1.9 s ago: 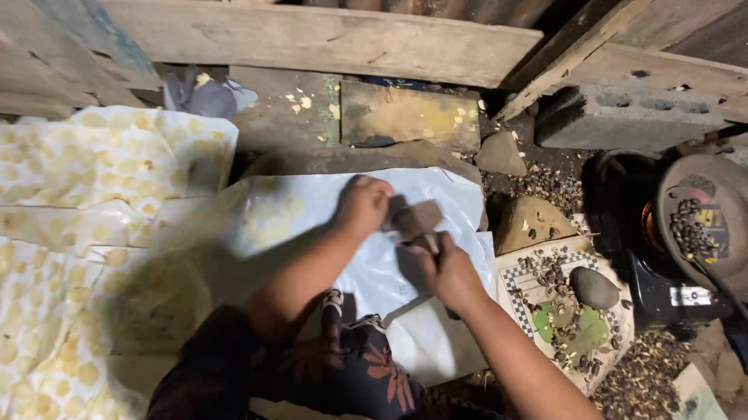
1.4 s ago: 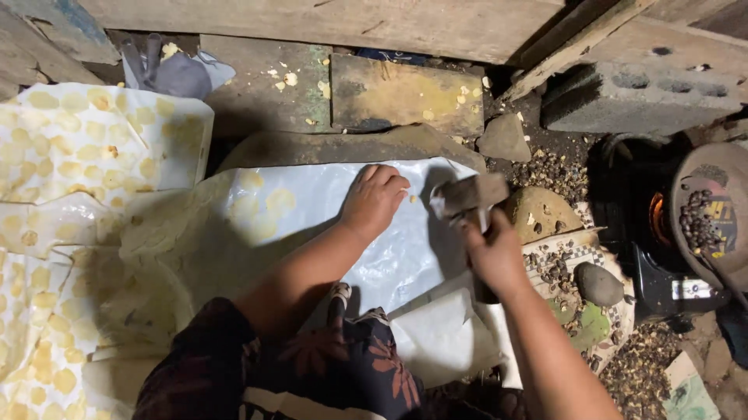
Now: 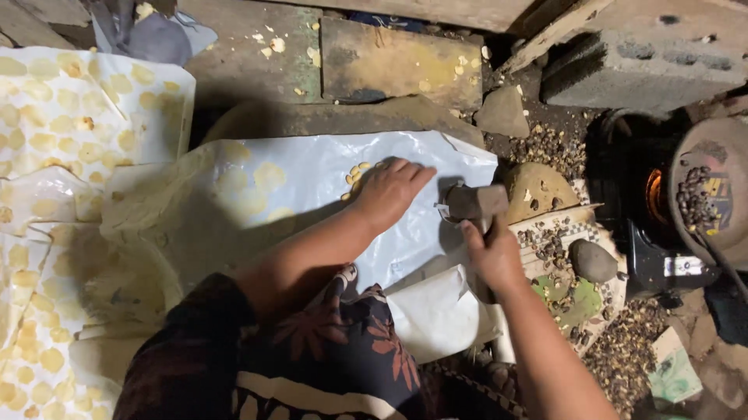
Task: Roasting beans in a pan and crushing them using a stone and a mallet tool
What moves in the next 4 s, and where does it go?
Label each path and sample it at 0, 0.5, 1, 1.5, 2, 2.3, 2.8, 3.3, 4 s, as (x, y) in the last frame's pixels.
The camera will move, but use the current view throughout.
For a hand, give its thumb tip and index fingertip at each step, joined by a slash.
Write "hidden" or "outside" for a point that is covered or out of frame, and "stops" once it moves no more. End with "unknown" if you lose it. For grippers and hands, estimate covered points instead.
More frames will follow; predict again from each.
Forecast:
mallet with wooden handle: (480, 211) (441, 186) (436, 166) (417, 194) (413, 160) (420, 173) (424, 158) (416, 155) (391, 145)
handful of pale yellow kernels: (354, 180) (365, 178) (376, 176) (360, 176) (344, 176) hidden hidden hidden hidden
left hand: (420, 183)/(427, 173) (384, 176)/(384, 168) (378, 181)/(376, 178) (360, 182)/(352, 176) (345, 182)/(343, 174) (359, 174)/(354, 171) (369, 168)/(366, 147) (339, 180)/(343, 170) (329, 190)/(329, 181)
right hand: (459, 226)/(476, 225) (429, 198)/(448, 199) (428, 184)/(449, 186) (406, 206)/(430, 203) (406, 181)/(428, 181) (411, 187)/(434, 184) (415, 180)/(439, 178) (408, 176)/(430, 173) (390, 166)/(411, 169)

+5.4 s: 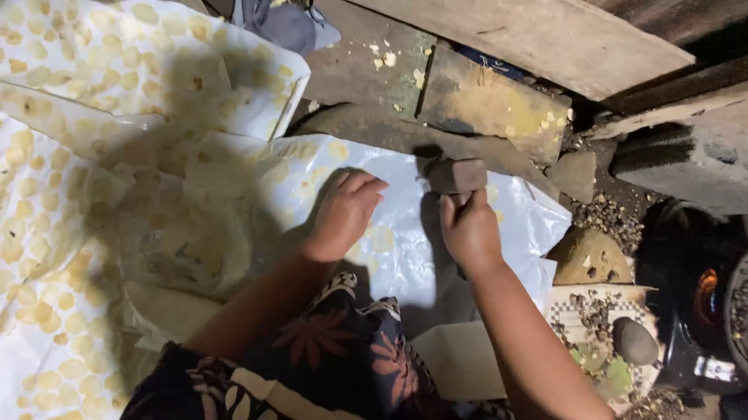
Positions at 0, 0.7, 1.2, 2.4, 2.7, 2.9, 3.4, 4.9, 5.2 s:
mallet with wooden handle: (457, 183) (530, 147) (427, 176) (411, 166) (406, 184) (488, 167) (388, 202) (409, 235) (409, 235)
round grey stone: (635, 341) (635, 341) (635, 341) (635, 341) (635, 341) (635, 341) (635, 341) (634, 332) (664, 392)
apple-print cloth with checkered border: (602, 348) (602, 348) (602, 348) (602, 348) (602, 348) (602, 348) (602, 348) (602, 348) (569, 360)
left hand: (383, 198)/(385, 188) (406, 179)/(402, 171) (363, 195)/(365, 182) (351, 201)/(351, 191) (352, 203)/(360, 192) (373, 213)/(367, 192) (320, 198)/(315, 171) (546, 304)/(560, 297) (536, 284)/(546, 268)
right hand: (454, 193)/(474, 191) (487, 168)/(500, 184) (421, 194)/(446, 189) (406, 192)/(430, 185) (404, 208)/(426, 200) (447, 204)/(460, 215) (392, 228)/(416, 218) (609, 344)/(616, 323) (650, 402)/(688, 370)

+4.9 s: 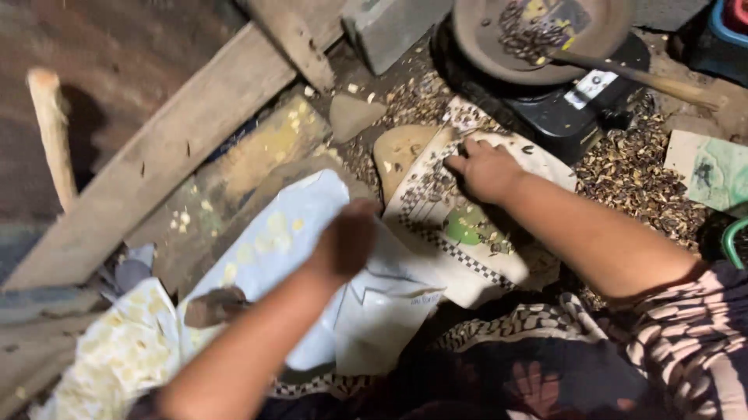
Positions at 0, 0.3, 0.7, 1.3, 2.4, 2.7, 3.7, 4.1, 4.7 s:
round grey stone: (470, 154) (510, 174) (726, 153) hidden (484, 237) (484, 237) (481, 234) (495, 226) (499, 190)
apple-print cloth with checkered border: (473, 216) (474, 217) (544, 218) (492, 212) (480, 219) (479, 221) (468, 211) stops
handful of roasted beans: hidden hidden hidden hidden hidden (523, 36) (449, 193) hidden hidden
left hand: (365, 230)/(371, 213) (398, 202)/(391, 186) (526, 215)/(534, 173) (413, 195)/(400, 154) (444, 193)/(431, 205) (418, 195)/(413, 195) (451, 165)/(464, 171) (465, 207)/(470, 196) (475, 212)/(475, 201)
right hand: (466, 183)/(455, 164) (507, 194)/(501, 143) (695, 178)/outside (512, 242)/(494, 220) (663, 86)/(659, 88) (519, 43)/(552, 22) (467, 208)/(477, 193) (491, 249)/(484, 206) (493, 202)/(495, 170)

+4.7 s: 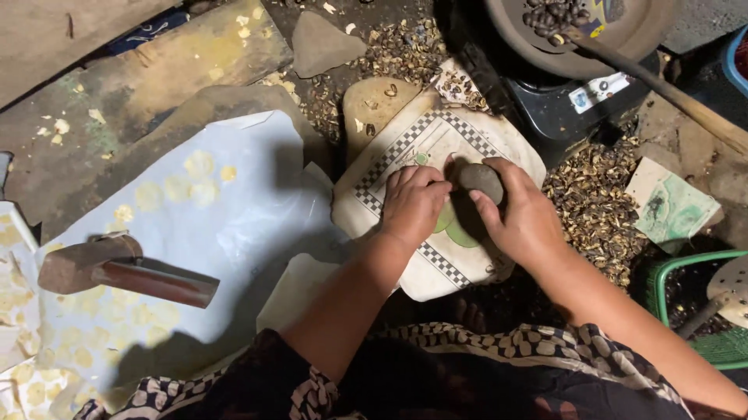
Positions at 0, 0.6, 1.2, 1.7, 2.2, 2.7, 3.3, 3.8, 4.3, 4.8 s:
round grey stone: (479, 183) (472, 193) (451, 185) (466, 190) (463, 175) (439, 171) (417, 178) (419, 167) (414, 172) (407, 155)
handful of roasted beans: hidden (439, 187) (441, 188) (444, 188) (418, 184) (406, 189) hidden hidden (389, 181) (380, 179)
left hand: (445, 200)/(449, 188) (433, 194)/(438, 184) (427, 188)/(432, 175) (441, 195)/(439, 184) (417, 188)/(418, 179) (405, 190)/(409, 178) (396, 187)/(398, 174) (400, 189)/(394, 176) (390, 185)/(384, 174) (387, 189)/(377, 172)
right hand: (475, 200)/(485, 162) (462, 209)/(473, 180) (453, 204)/(455, 170) (464, 204)/(471, 173) (456, 194)/(464, 164) (436, 190)/(440, 157) (421, 199)/(416, 166) (420, 196)/(419, 164) (415, 194)/(416, 163) (409, 184)/(403, 150)

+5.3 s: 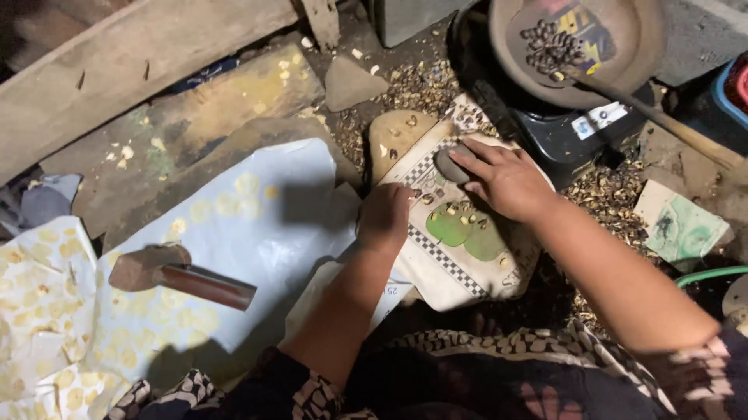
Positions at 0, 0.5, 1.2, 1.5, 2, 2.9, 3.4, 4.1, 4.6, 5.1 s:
mallet with wooden handle: (171, 274) (171, 274) (171, 274) (171, 274) (171, 274) (171, 274) (171, 274) (172, 237) (77, 174) (209, 226)
handful of roasted beans: (450, 210) (450, 210) (450, 210) (450, 210) (444, 207) (444, 222) (362, 197) hidden hidden hidden
left hand: (410, 196)/(412, 191) (418, 192)/(418, 199) (418, 184)/(423, 185) (420, 191)/(427, 173) (433, 217)/(428, 211) (450, 186)/(482, 182) (387, 182)/(385, 187) (111, 289)/(117, 278) (164, 230)/(162, 227) (171, 255)/(167, 250)
right hand: (469, 181)/(454, 154) (480, 223)/(476, 212) (522, 246)/(510, 242) (489, 254)/(488, 246) (455, 212)/(456, 205) (501, 197)/(492, 190) (500, 173)/(492, 160) (164, 259)/(190, 232) (98, 212)/(119, 197) (203, 249)/(232, 230)

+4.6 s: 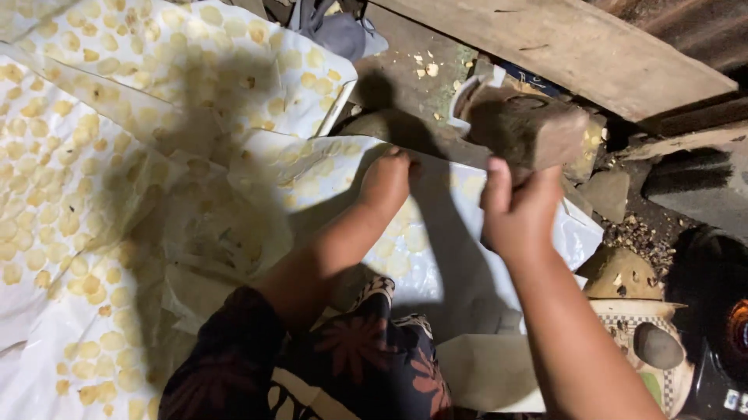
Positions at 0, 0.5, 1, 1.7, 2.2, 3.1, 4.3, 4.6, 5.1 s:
mallet with wooden handle: (524, 134) (496, 233) (539, 271) (535, 231) (486, 216) (458, 205) (463, 225) (461, 240) (475, 256)
left hand: (406, 169)/(407, 166) (428, 212)/(432, 206) (471, 234)/(479, 230) (457, 220)/(461, 216) (417, 207)/(423, 200) (404, 210)/(410, 190) (396, 220)/(398, 211) (409, 226)/(405, 221) (431, 232)/(432, 222)
right hand: (488, 165)/(510, 170) (476, 245)/(498, 248) (520, 285)/(539, 290) (521, 252)/(540, 248) (479, 237)/(504, 234) (452, 227)/(477, 220) (458, 249)/(482, 246) (455, 259)/(481, 256) (476, 274)/(487, 282)

